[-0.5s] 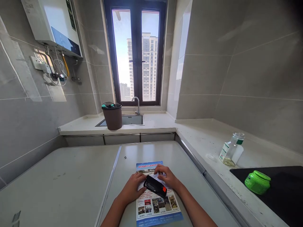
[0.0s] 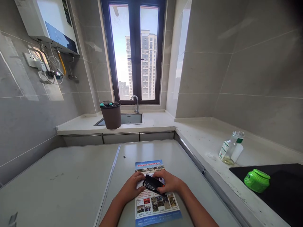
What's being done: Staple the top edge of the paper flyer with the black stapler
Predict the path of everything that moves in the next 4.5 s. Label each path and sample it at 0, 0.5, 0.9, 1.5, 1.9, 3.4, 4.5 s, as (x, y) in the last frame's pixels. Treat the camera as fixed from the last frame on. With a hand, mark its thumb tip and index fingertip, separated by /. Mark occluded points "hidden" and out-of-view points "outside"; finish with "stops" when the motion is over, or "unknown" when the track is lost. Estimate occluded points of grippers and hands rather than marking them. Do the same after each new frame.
left hand: (144, 188)/(147, 181) (144, 190)/(144, 183) (145, 191)/(145, 184) (145, 191)/(145, 183) (144, 184)/(144, 182) (135, 168)/(138, 172) (143, 175)/(146, 167)
right hand: (159, 191)/(153, 182) (161, 182)/(154, 177) (163, 183)/(155, 176) (164, 183)/(154, 176) (154, 188)/(148, 177) (156, 191)/(153, 180) (145, 176)/(140, 176)

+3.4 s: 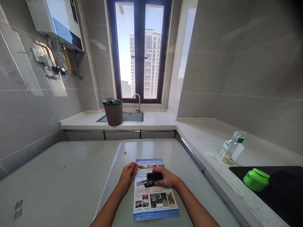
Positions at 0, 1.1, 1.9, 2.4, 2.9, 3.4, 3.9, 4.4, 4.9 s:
black stapler: (153, 179) (154, 180) (154, 180) (154, 180) (154, 180) (152, 179) (153, 171) stops
small staple strip: (125, 153) (125, 153) (125, 153) (128, 159) (132, 166) hidden hidden hidden hidden
left hand: (135, 162)/(138, 167) (143, 169)/(147, 163) (133, 164)/(134, 167) (125, 156)/(128, 154) (133, 165)/(132, 165) (132, 166)/(133, 169) (138, 168)/(138, 164) (140, 172)/(142, 170) (141, 173)/(141, 171)
right hand: (155, 185)/(153, 175) (145, 171)/(140, 170) (171, 159)/(167, 153) (171, 160)/(168, 160) (168, 159)/(164, 158) (154, 188)/(148, 176) (153, 177)/(150, 170) stops

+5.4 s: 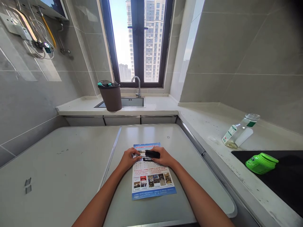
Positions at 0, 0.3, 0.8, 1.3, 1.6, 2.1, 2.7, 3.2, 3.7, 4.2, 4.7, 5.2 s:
black stapler: (151, 155) (151, 155) (148, 164) (168, 141) (165, 144) (161, 147) stops
printed paper flyer: (151, 170) (151, 170) (151, 170) (151, 170) (145, 170) (144, 169) (144, 171) stops
left hand: (141, 157)/(140, 156) (137, 158)/(139, 157) (144, 165)/(143, 162) (135, 153)/(138, 149) (132, 150)/(134, 145) (132, 149)/(131, 143) (133, 150)/(133, 144) (133, 151)/(133, 144) (133, 151)/(133, 145) (134, 151)/(133, 145) (134, 151)/(133, 145) (132, 153)/(134, 147)
right hand: (152, 159)/(149, 154) (152, 160)/(149, 154) (146, 171)/(145, 164) (168, 142)/(166, 135) (166, 145)/(162, 138) (163, 147)/(158, 140) (161, 146)/(157, 141) (160, 147)/(155, 142) (160, 147)/(155, 143) (160, 147)/(155, 143) (161, 149)/(155, 146) (164, 148)/(158, 141)

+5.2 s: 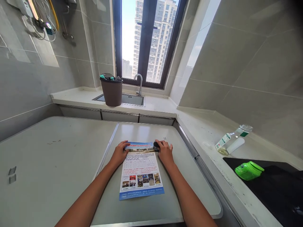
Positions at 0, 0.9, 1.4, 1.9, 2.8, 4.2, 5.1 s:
black stapler: (157, 146) (137, 159) (166, 159) (169, 162) (169, 162) (134, 158) (121, 158)
printed paper flyer: (141, 170) (141, 171) (168, 169) (170, 170) (170, 170) (134, 167) (122, 168)
left hand: (128, 150)/(131, 145) (126, 147)/(128, 144) (122, 141)/(123, 141) (114, 139)/(116, 139) (110, 139)/(111, 140) (112, 138)/(114, 140) (107, 138)/(108, 140)
right hand: (161, 149)/(155, 141) (140, 162)/(137, 157) (167, 161)/(164, 154) (170, 139)/(173, 146) (172, 143)/(174, 147) (140, 145)/(137, 136) (152, 141)/(151, 145)

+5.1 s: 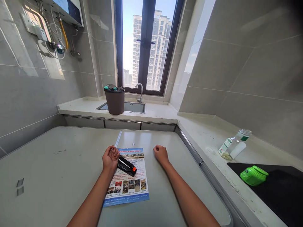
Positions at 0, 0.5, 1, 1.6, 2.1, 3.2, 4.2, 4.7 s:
black stapler: (126, 166) (126, 166) (126, 165) (149, 165) (149, 164) (150, 162) (149, 159) (146, 157)
printed paper flyer: (127, 177) (127, 177) (127, 177) (151, 176) stops
left hand: (112, 146)/(113, 148) (112, 147)/(113, 149) (115, 146)/(115, 149) (138, 163)/(140, 163) (140, 168)/(143, 164) (140, 167)/(142, 163) (140, 156)/(140, 154) (136, 154)/(137, 151)
right hand: (156, 148)/(155, 152) (177, 150)/(176, 154) (126, 172)/(128, 163) (151, 171)/(150, 165) (153, 167)/(151, 161) (162, 158)/(161, 163) (153, 163)/(148, 157) (153, 161)/(145, 160)

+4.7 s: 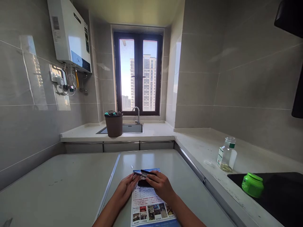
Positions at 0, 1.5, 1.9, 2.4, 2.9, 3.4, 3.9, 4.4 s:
black stapler: (145, 179) (144, 193) (145, 193) (153, 187) stops
left hand: (134, 176)/(136, 173) (144, 188)/(144, 182) (145, 188)/(145, 184) (132, 172)/(131, 177) (130, 175)/(129, 182) (130, 173)/(136, 166) (124, 180)/(126, 180) (131, 175)/(131, 179)
right hand: (151, 182)/(143, 181) (146, 189)/(140, 188) (147, 189)/(143, 189) (168, 168)/(165, 169) (172, 172)/(169, 165) (172, 173)/(167, 169) (171, 173)/(167, 172) (159, 175)/(154, 176)

